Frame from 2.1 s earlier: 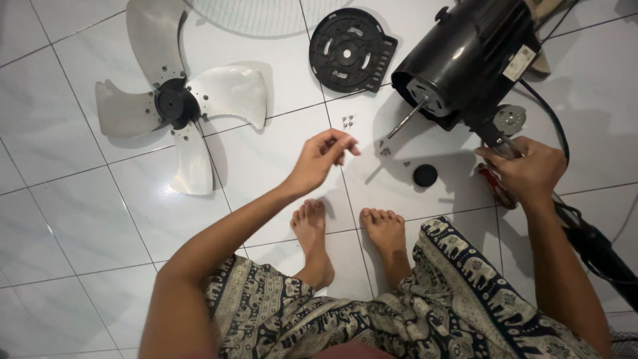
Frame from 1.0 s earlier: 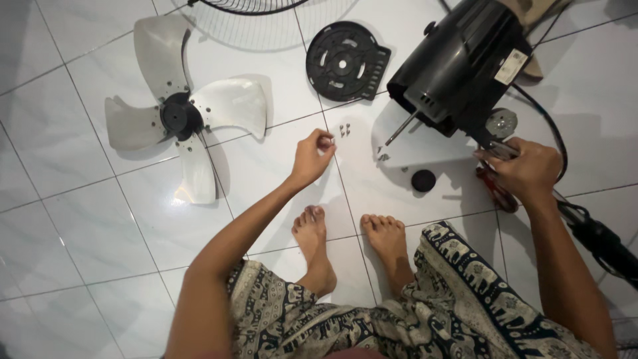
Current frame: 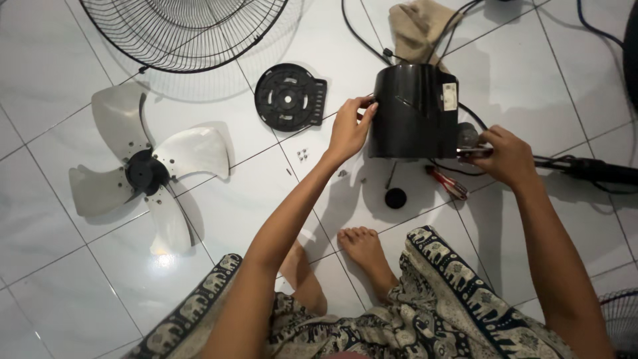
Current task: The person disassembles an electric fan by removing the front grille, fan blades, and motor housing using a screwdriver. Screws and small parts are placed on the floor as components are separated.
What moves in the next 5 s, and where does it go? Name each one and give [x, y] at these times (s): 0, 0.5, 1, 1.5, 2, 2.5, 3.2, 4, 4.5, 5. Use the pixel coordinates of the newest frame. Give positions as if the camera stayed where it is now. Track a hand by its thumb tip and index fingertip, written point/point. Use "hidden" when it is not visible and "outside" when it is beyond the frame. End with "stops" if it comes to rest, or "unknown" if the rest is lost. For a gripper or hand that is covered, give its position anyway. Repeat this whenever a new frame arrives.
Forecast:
black fan motor housing on its pole: [412, 112] [426, 120] [432, 115] stops
red-handled screwdriver: [447, 182] [447, 182] [447, 182] [447, 182] [443, 179] [502, 161] [472, 158] [462, 159] [421, 170] [432, 169]
metal screwdriver shaft: [474, 151] [502, 152] [404, 126] [370, 49] [435, 110] [438, 123] [410, 91] [423, 114] [415, 141] [424, 150]
left hand: [374, 107]/[372, 99] [382, 99]/[375, 99] [375, 122]/[379, 103] [380, 76]/[380, 73] [400, 106]/[413, 105] [394, 110]/[418, 106] [423, 103]/[425, 103] [448, 133]/[460, 111] [422, 116]/[439, 129] [418, 125]/[433, 138]
right hand: [468, 158]/[481, 145] [512, 172]/[515, 168] [421, 113]/[423, 112] [410, 83]/[414, 64] [437, 187]/[446, 177] [485, 171]/[490, 145] [457, 169]/[469, 146] [439, 166]/[449, 146] [413, 177]/[410, 159] [417, 174]/[420, 156]

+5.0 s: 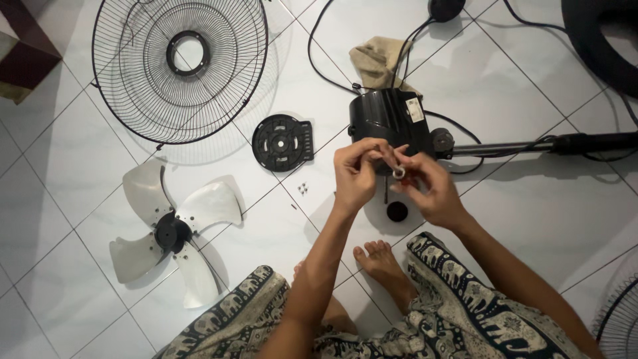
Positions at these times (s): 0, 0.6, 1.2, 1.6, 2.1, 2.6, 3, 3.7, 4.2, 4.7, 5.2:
red-handled screwdriver: [403, 177] [368, 170] [302, 163] [297, 156] [298, 160] [299, 152] [301, 144] [299, 141] [298, 147] [305, 146] [306, 146]
metal screwdriver shaft: [391, 163] [363, 127] [339, 145] [338, 142] [339, 148] [338, 145] [341, 142] [333, 141] stops
left hand: [374, 143]/[389, 150] [362, 160]/[366, 161] [322, 153]/[308, 171] [321, 146]/[308, 159] [325, 151]/[311, 163] [323, 151]/[317, 150] [322, 151]/[323, 142] [318, 150]/[327, 122] [277, 133]/[285, 137] [284, 134]/[289, 141] [276, 129]/[283, 141]
right hand: [397, 185]/[395, 169] [375, 177]/[377, 159] [406, 147]/[403, 134] [442, 126]/[442, 114] [446, 135]/[448, 125] [432, 135]/[433, 141] [431, 135]/[435, 148] [346, 143]/[340, 128] [338, 147]/[338, 147] [334, 148]/[330, 144] [332, 150]/[330, 144]

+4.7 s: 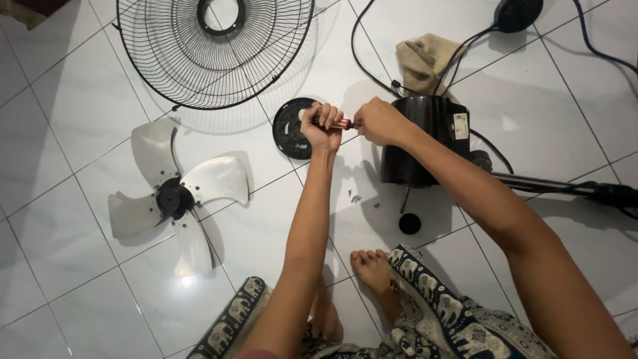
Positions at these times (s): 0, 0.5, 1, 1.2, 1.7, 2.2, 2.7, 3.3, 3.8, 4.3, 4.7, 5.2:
metal screwdriver shaft: [357, 126] [359, 126] [361, 126] [362, 127] [368, 126] [374, 125] stops
left hand: [314, 105]/[317, 114] [306, 98]/[311, 113] [306, 101]/[312, 112] [302, 103]/[309, 112] [308, 95]/[317, 106] [302, 101]/[309, 109] [299, 98]/[314, 105] [297, 97]/[310, 116] [298, 95]/[314, 103] [305, 96]/[319, 103] [312, 87]/[319, 101] [307, 99]/[313, 102]
right hand: [362, 132]/[359, 126] [360, 133]/[359, 127] [366, 137]/[365, 128] [364, 139]/[364, 132] [366, 132]/[367, 128] [435, 122]/[462, 97] [433, 125]/[463, 98] stops

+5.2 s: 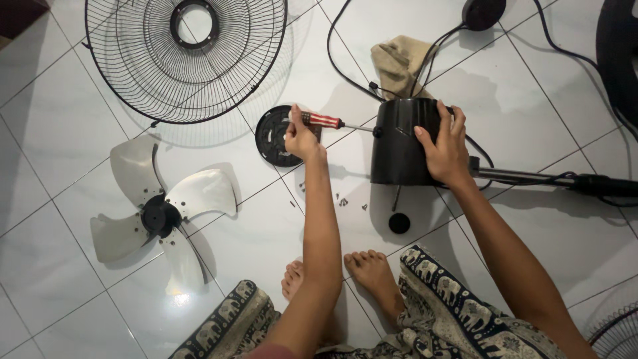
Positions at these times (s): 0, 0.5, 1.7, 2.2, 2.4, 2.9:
red-handled screwdriver: [323, 121] [325, 123] [320, 128] [319, 129] [323, 131] [299, 126]
metal screwdriver shaft: [359, 128] [360, 128] [356, 132] [358, 132] [360, 134] [346, 131]
left hand: [292, 109]/[298, 112] [278, 100]/[293, 116] [300, 119]/[303, 106] [299, 116]/[309, 115] [296, 111]/[306, 113] [266, 106]/[272, 114]

